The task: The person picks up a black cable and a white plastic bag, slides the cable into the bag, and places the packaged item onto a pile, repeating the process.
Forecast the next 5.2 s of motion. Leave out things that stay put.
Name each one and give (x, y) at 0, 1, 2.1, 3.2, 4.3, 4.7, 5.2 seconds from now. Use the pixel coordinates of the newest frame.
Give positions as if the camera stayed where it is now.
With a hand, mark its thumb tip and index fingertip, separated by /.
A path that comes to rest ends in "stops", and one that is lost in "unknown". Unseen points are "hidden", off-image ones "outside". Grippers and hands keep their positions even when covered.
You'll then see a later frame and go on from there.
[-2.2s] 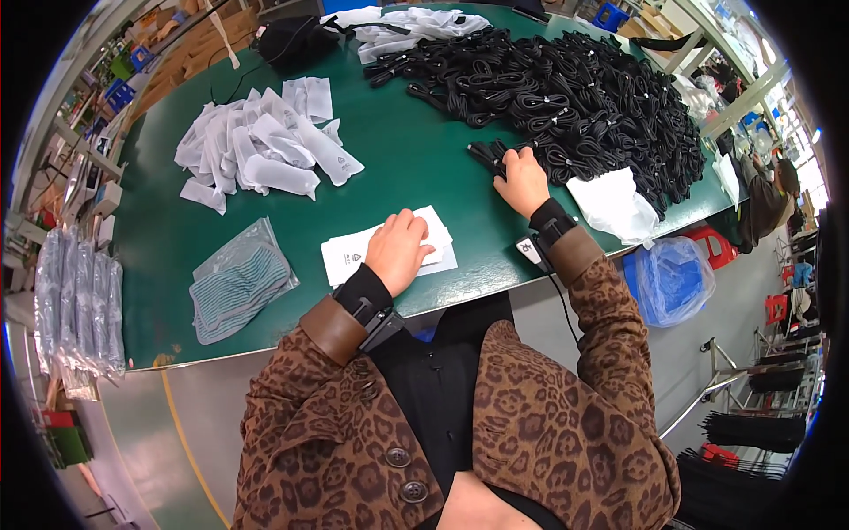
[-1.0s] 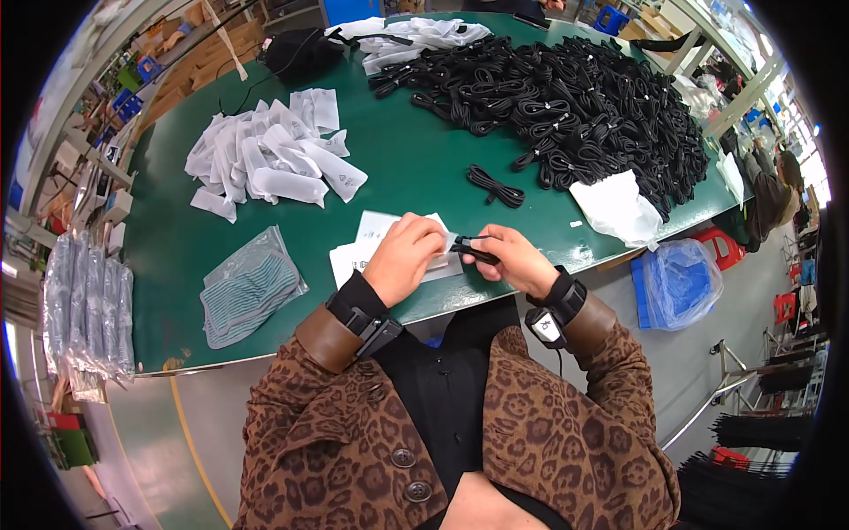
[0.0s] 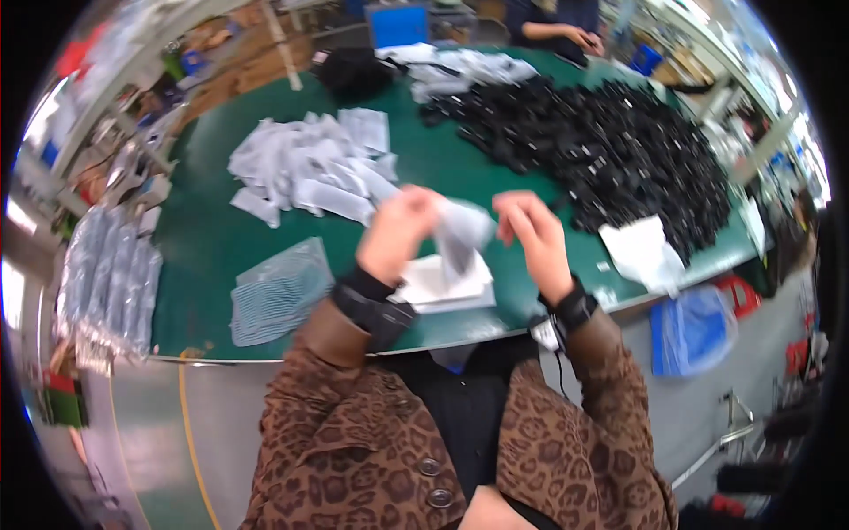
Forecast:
coiled black cable: (529, 233) (515, 251) (505, 290) hidden hidden hidden hidden
coiled black cable: hidden hidden hidden hidden (531, 246) (533, 247) (513, 270)
coiled black cable: hidden hidden hidden (558, 198) (502, 202) stops
white plastic bag: (459, 236) (380, 204) stops
white plastic bag: hidden (437, 277) (452, 261) (354, 179) (343, 228) stops
left hand: (430, 209)/(435, 207) (468, 281)/(461, 277) (474, 278)/(474, 273) (324, 157)/(327, 157) (299, 308)/(295, 300) (435, 283)/(435, 269) (466, 276)/(460, 274)
right hand: (506, 214)/(503, 211) (513, 267)/(519, 254) (498, 285)/(499, 277) (583, 180)/(600, 170) (545, 261)/(543, 236) (535, 258)/(542, 243) (517, 279)/(523, 262)

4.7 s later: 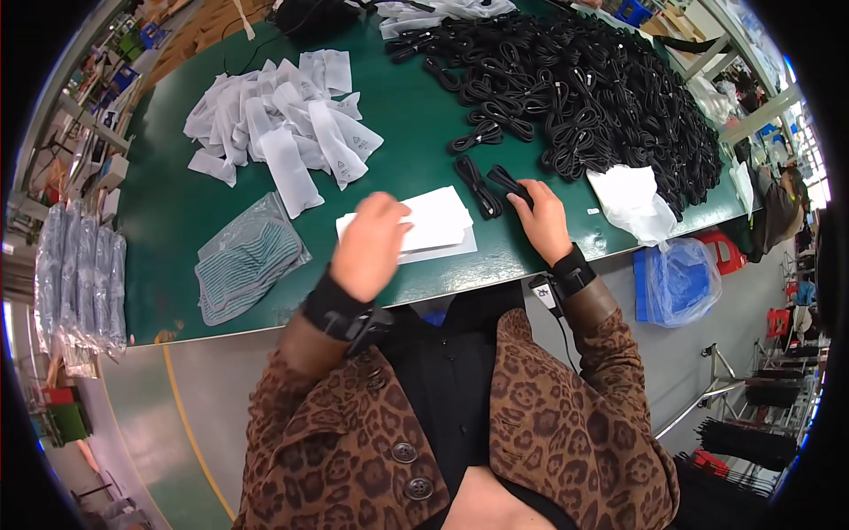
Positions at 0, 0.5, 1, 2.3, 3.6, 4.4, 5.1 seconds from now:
coiled black cable: (511, 185) (490, 210) (479, 217) (482, 235) (483, 209) (485, 219) hidden
white plastic bag: (411, 220) (400, 222) (398, 222) (420, 188) (417, 212) (424, 195) (388, 123)
left hand: (405, 228)/(404, 213) (439, 218)/(432, 217) (436, 215)/(430, 210) (450, 220)/(450, 217) (442, 204)/(436, 202) (454, 219)/(456, 212) (368, 136)/(362, 121)
right hand: (514, 198)/(521, 182) (495, 221)/(501, 201) (487, 229)/(490, 206) (486, 217)/(480, 230) (492, 223)/(497, 204) (481, 226)/(479, 208) (485, 204)/(488, 183)

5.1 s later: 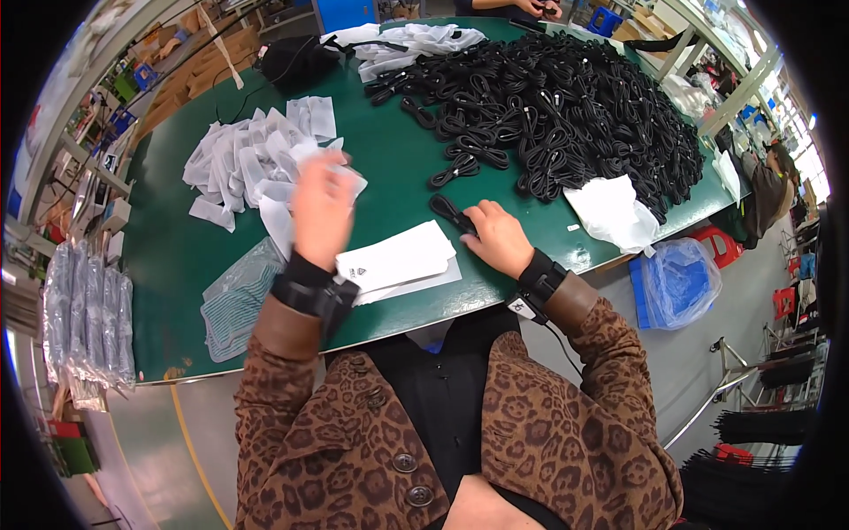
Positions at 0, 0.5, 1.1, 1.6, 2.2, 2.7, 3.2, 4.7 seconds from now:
coiled black cable: (454, 215) (472, 229) (472, 232) (483, 220) (466, 253) (456, 219) (423, 243) hidden
coiled black cable: (454, 171) (454, 171) (454, 171) (454, 171) (454, 171) (454, 171) (454, 171) (458, 236)
white plastic bag: (395, 257) (387, 256) (386, 256) (385, 256) (389, 247) (421, 245) (422, 243) (307, 178)
left hand: (347, 180)/(340, 166) (425, 257)/(417, 254) (419, 248)/(415, 247) (419, 249)/(414, 247) (425, 250)/(421, 247) (429, 221)/(426, 220) (403, 194)/(411, 194) (417, 246)/(413, 243)
right hand: (466, 232)/(467, 212) (474, 242)/(480, 223) (476, 242)/(468, 237) (482, 228)/(488, 215) (466, 259)/(470, 247) (458, 230)/(469, 211) (434, 220)/(431, 198) (467, 250)/(459, 223)

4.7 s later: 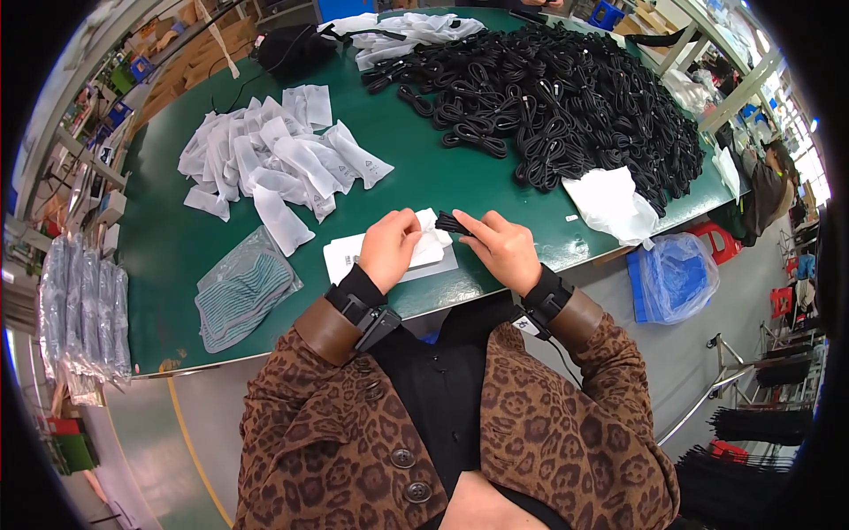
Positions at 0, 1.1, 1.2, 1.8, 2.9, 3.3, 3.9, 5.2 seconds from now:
coiled black cable: (458, 225) (442, 202) (436, 199) hidden hidden hidden hidden hidden
coiled black cable: (475, 142) (475, 142) (475, 142) (477, 139) (465, 218) (451, 236) (452, 221) hidden
white plastic bag: (387, 244) (411, 227) (409, 224) (336, 154) hidden hidden hidden hidden
white plastic bag: hidden hidden hidden (389, 247) (386, 245) (382, 235) (412, 234) (313, 135)
left hand: (416, 235)/(412, 232) (416, 201)/(412, 197) (415, 196)/(411, 193) (314, 122)/(318, 122) (420, 232)/(415, 232) (414, 231)/(411, 230) (422, 216)/(417, 210) (423, 243)/(416, 238)
right hand: (467, 240)/(459, 212) (447, 204)/(453, 195) (448, 198)/(453, 190) (487, 155)/(492, 136) (472, 231)/(475, 209) (467, 245)/(465, 221) (457, 221)/(458, 200) (481, 199)/(482, 193)

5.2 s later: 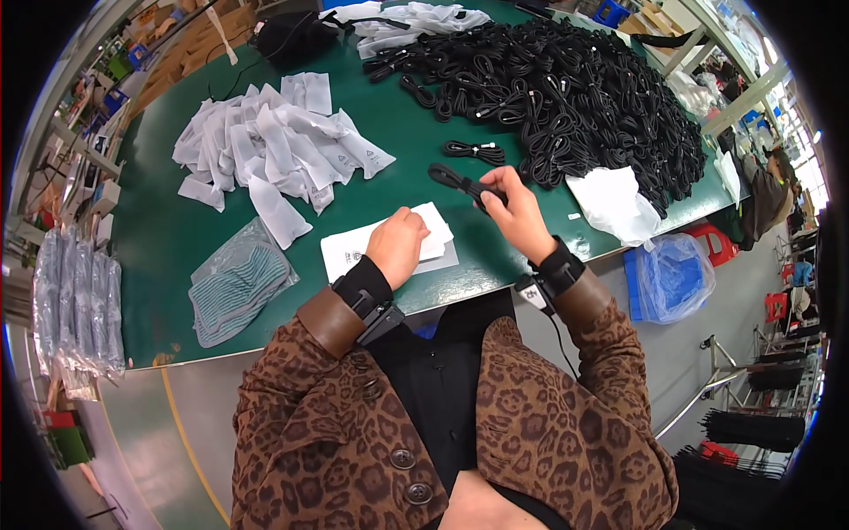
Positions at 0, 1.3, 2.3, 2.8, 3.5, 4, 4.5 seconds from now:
coiled black cable: (464, 184) (460, 227) hidden hidden hidden hidden hidden
coiled black cable: (472, 152) (472, 152) (476, 159) (459, 191) (467, 216) (463, 231) (463, 214)
white plastic bag: (385, 238) (376, 219) (287, 143) stops
white plastic bag: hidden hidden (388, 240) (388, 240) (388, 235) (386, 222) (419, 220)
left hand: (424, 235)/(417, 230) (429, 223)/(429, 220) (272, 270)/(257, 254) (276, 265)/(272, 250) (423, 226)/(417, 223) (423, 230)/(421, 226) (424, 205)/(418, 201)
right hand: (485, 193)/(486, 187) (466, 237)/(464, 223) (494, 175)/(487, 155) (481, 204)/(470, 182) (475, 232)/(468, 207) (471, 242)/(457, 226) (452, 224)/(447, 199)

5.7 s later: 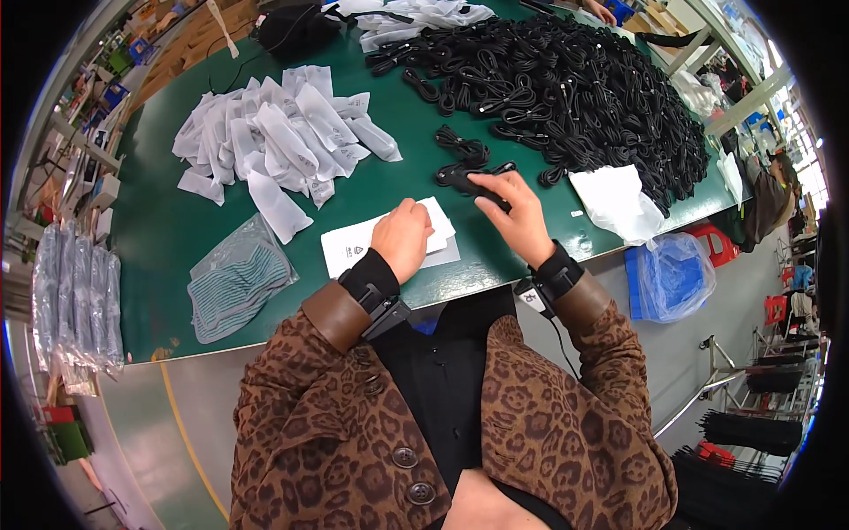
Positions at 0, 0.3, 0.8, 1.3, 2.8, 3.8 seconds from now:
coiled black cable: (478, 189) (469, 216) (459, 226) (420, 201) hidden hidden
coiled black cable: (494, 171) (494, 171) (494, 171) (494, 171) (467, 212) (438, 229)
white plastic bag: (385, 233) (387, 233) (395, 214) (409, 211) (289, 138) (289, 138)
white plastic bag: hidden hidden hidden hidden (386, 234) (417, 233)
left hand: (428, 231)/(421, 225) (419, 220)/(415, 218) (430, 225)/(431, 222) (406, 177)/(404, 174) (423, 225)/(419, 222) (431, 221)/(428, 216)
right hand: (484, 202)/(477, 176) (476, 225)/(469, 202) (468, 234)/(460, 218) (455, 209)/(448, 189) (485, 229)/(470, 201) (464, 237)/(459, 225)

